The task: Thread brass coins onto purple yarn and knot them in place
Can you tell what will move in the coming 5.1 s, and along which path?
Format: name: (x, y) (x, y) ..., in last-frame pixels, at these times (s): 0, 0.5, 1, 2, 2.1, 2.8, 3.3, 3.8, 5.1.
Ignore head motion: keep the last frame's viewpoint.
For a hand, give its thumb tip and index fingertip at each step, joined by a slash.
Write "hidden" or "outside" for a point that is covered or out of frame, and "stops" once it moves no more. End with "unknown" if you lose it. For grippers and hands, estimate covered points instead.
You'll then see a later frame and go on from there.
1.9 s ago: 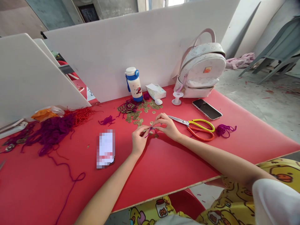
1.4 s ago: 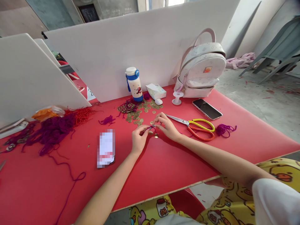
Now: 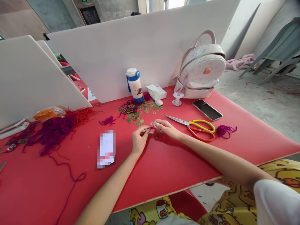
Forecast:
right hand: (154, 124)/(157, 129) (154, 125)/(159, 126) (150, 134)/(152, 136) (158, 118)/(163, 125) (159, 117)/(164, 125) (155, 123)/(155, 122) (153, 130)/(152, 131) (154, 127)/(153, 129) (152, 135)/(150, 136)

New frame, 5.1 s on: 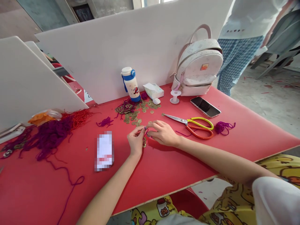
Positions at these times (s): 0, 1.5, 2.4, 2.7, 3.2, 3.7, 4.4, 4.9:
purple yarn strand with brass coins: (145, 134) (151, 130) stops
left hand: (145, 127)/(146, 127) (151, 131)/(153, 131) (148, 129)/(151, 128) stops
right hand: (150, 135)/(148, 136) (155, 124)/(154, 130) (151, 126)/(150, 127) (151, 128)/(152, 128) (152, 125)/(152, 127) stops

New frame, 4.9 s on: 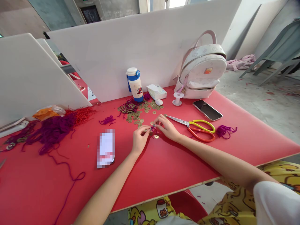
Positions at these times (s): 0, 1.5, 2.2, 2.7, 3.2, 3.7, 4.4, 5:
purple yarn strand with brass coins: (152, 129) (149, 130) (153, 131) (153, 132) (148, 131) (154, 132) (151, 132) (147, 135)
left hand: (151, 129)/(153, 129) (149, 128)/(150, 128) (153, 131)/(152, 130) (154, 132)/(155, 130) (149, 127)/(149, 128) (155, 133)/(155, 135) (151, 129)/(151, 130) (150, 127)/(150, 128)
right hand: (155, 124)/(155, 126) (151, 130)/(152, 130) (153, 127)/(157, 133) (159, 119)/(163, 128) (150, 132)/(151, 134) (154, 126)/(153, 129) (152, 130)/(155, 133) (153, 131)/(152, 133)

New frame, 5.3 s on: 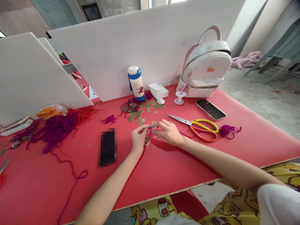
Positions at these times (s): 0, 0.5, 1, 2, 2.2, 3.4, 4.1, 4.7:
purple yarn strand with brass coins: (148, 134) (148, 134) (148, 134) (148, 133) (148, 133) (153, 130) stops
right hand: (153, 132)/(152, 133) (154, 132)/(153, 132) (154, 132)/(152, 133) (154, 133)/(152, 134) (154, 132)/(152, 134) (157, 126)/(155, 129) (160, 120)/(158, 124) (155, 128)/(154, 128)

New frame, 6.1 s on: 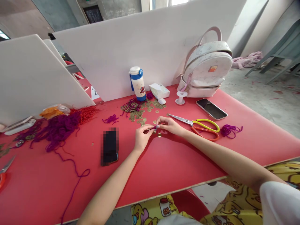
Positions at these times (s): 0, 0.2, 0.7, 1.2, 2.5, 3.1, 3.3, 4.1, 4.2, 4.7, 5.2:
purple yarn strand with brass coins: (155, 129) (154, 129) (152, 130) (153, 131) (156, 130) (156, 131) (153, 130) (151, 133) (150, 133) (152, 129) (154, 131)
left hand: (155, 129)/(156, 128) (155, 128)/(155, 127) (154, 127)/(153, 126) (155, 128)/(155, 127) (156, 129)/(156, 129) (157, 131)/(157, 133) (153, 126)/(153, 129) (153, 125)/(154, 127) (151, 124)/(151, 124) (152, 127)/(152, 128) (152, 129)/(153, 130)
right hand: (157, 126)/(157, 126) (158, 122)/(158, 123) (154, 131)/(154, 131) (154, 132)/(157, 133) (159, 120)/(160, 127) (157, 125)/(157, 128) (156, 126)/(157, 129) (157, 126)/(158, 130) (156, 129)/(156, 132) stops

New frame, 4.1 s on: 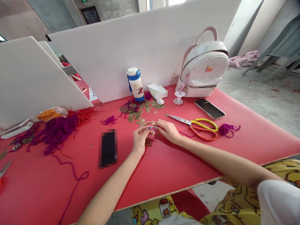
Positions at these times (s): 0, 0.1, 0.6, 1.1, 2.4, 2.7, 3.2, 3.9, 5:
purple yarn strand with brass coins: (150, 134) (149, 134) (151, 130) (152, 131) (154, 130) (154, 129) (154, 130) (154, 131) (150, 133)
right hand: (155, 127)/(156, 131) (154, 130)/(155, 133) (154, 131)/(152, 133) (156, 130)/(154, 132) (155, 126)/(155, 127) (155, 128)/(155, 127) (155, 128)/(157, 128) (158, 123)/(158, 123) (154, 135)/(155, 137)

